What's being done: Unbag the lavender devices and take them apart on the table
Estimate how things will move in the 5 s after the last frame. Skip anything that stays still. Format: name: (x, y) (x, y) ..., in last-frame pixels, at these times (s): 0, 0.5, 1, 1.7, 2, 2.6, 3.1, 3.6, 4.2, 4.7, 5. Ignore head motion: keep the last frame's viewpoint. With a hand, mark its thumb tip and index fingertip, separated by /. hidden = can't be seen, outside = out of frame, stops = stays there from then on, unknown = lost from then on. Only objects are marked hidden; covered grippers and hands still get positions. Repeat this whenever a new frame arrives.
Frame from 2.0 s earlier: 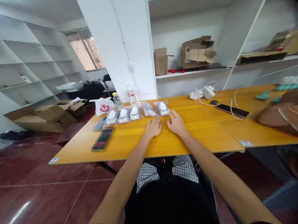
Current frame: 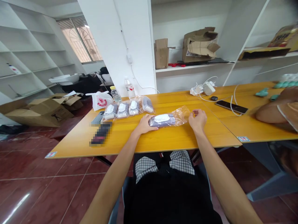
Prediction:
lavender device with white oval top: (162, 121) (158, 117) (156, 116) (158, 118) (156, 116) (157, 117) (161, 118) (177, 114) (209, 115) (191, 121) (181, 125)
clear plastic bag: (170, 118) (166, 116) (162, 116) (163, 118) (161, 116) (162, 117) (160, 118) (154, 116) (176, 121) (175, 107) (168, 103)
translucent pink end cap: hidden hidden hidden hidden hidden hidden (149, 118) (165, 116) (198, 119) (183, 127) (174, 132)
left hand: (158, 129)/(156, 117) (156, 126)/(153, 113) (152, 124)/(148, 112) (153, 126)/(149, 114) (152, 124)/(147, 112) (153, 126)/(148, 113) (156, 127)/(151, 114) (153, 119)/(148, 113) (175, 130)/(175, 122) (172, 105)/(175, 101) (171, 113)/(173, 112)
right hand: (192, 113)/(191, 111) (183, 118)/(181, 115) (175, 118)/(175, 117) (178, 114)/(176, 113) (175, 118)/(177, 116) (173, 120)/(173, 123) (171, 120)/(172, 124) (186, 112)/(189, 112) (219, 107)/(218, 107) unknown

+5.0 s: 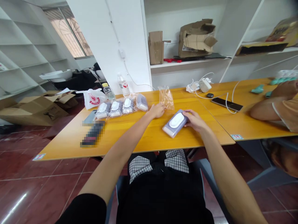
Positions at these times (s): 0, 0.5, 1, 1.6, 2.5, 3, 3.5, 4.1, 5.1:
lavender device with white oval top: (176, 123) (163, 126) (157, 123) (158, 123) (158, 123) (164, 127) stops
translucent pink end cap: (169, 131) (156, 133) (146, 125) (146, 124) (146, 124) (152, 131) stops
left hand: (166, 111)/(168, 110) (159, 123)/(160, 116) (147, 131)/(146, 119) (143, 132)/(143, 124) (142, 132)/(143, 122) (149, 137)/(153, 127) (156, 139)/(153, 123) stops
right hand: (181, 112)/(183, 112) (170, 118)/(169, 120) (168, 123)/(169, 127) (171, 129)/(171, 120) (173, 128)/(172, 118) (169, 133)/(169, 119) (168, 136)/(168, 121) stops

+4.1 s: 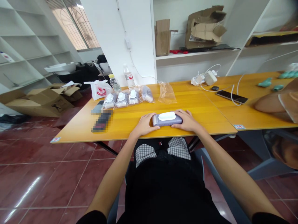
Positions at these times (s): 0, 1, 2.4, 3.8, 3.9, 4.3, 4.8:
lavender device with white oval top: (167, 119) (167, 118) (170, 117) (170, 112) stops
translucent pink end cap: (155, 121) (155, 120) (150, 117) (140, 110) stops
left hand: (159, 127)/(157, 114) (159, 128)/(156, 114) (154, 124)/(152, 110) (154, 122)/(154, 116) stops
right hand: (172, 125)/(170, 112) (172, 125)/(170, 112) (174, 124)/(172, 111) (176, 119)/(177, 105) (180, 117)/(180, 104) (185, 116)/(183, 107) (185, 115)/(182, 109)

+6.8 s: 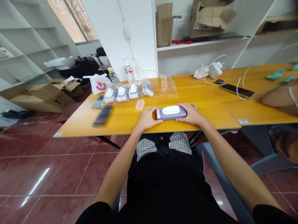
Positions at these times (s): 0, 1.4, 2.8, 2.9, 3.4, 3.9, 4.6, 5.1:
left hand: (162, 121)/(159, 110) (161, 123)/(161, 110) (163, 120)/(161, 108) (163, 120)/(161, 109) (163, 122)/(160, 111) (164, 123)/(160, 114) (164, 118)/(165, 112) (164, 120)/(165, 113)
right hand: (175, 119)/(175, 105) (176, 121)/(175, 107) (176, 119)/(177, 106) (176, 119)/(176, 106) (176, 120)/(176, 107) (178, 120)/(177, 107) (181, 116)/(178, 108) (180, 116)/(178, 109)

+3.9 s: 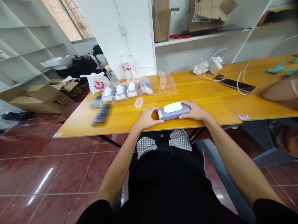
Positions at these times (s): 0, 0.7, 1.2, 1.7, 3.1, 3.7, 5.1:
left hand: (163, 120)/(160, 112) (163, 116)/(164, 109) (163, 118)/(164, 111) (163, 118)/(162, 112) (166, 121)/(161, 114) (165, 119)/(164, 111) (163, 115)/(166, 109)
right hand: (178, 117)/(177, 104) (180, 113)/(178, 105) (180, 114)/(178, 106) (179, 114)/(177, 106) (180, 113)/(179, 105) (180, 111)/(179, 106) (180, 109)/(179, 106)

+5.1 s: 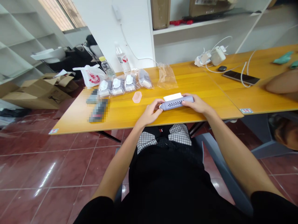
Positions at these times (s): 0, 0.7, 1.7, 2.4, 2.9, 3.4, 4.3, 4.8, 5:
left hand: (162, 110)/(165, 104) (163, 111)/(164, 105) (162, 108)/(166, 99) (162, 111)/(167, 102) (160, 106)/(166, 102) (160, 107)/(166, 103) (160, 111)/(165, 104) (165, 110)/(163, 100) (162, 105)/(160, 98)
right hand: (179, 103)/(179, 101) (180, 105)/(179, 100) (179, 103)/(180, 100) (179, 104)/(179, 99) (179, 105)/(179, 99) (179, 105)/(179, 99) (179, 106)/(179, 99) (182, 92)/(180, 100) (180, 90)/(177, 98)

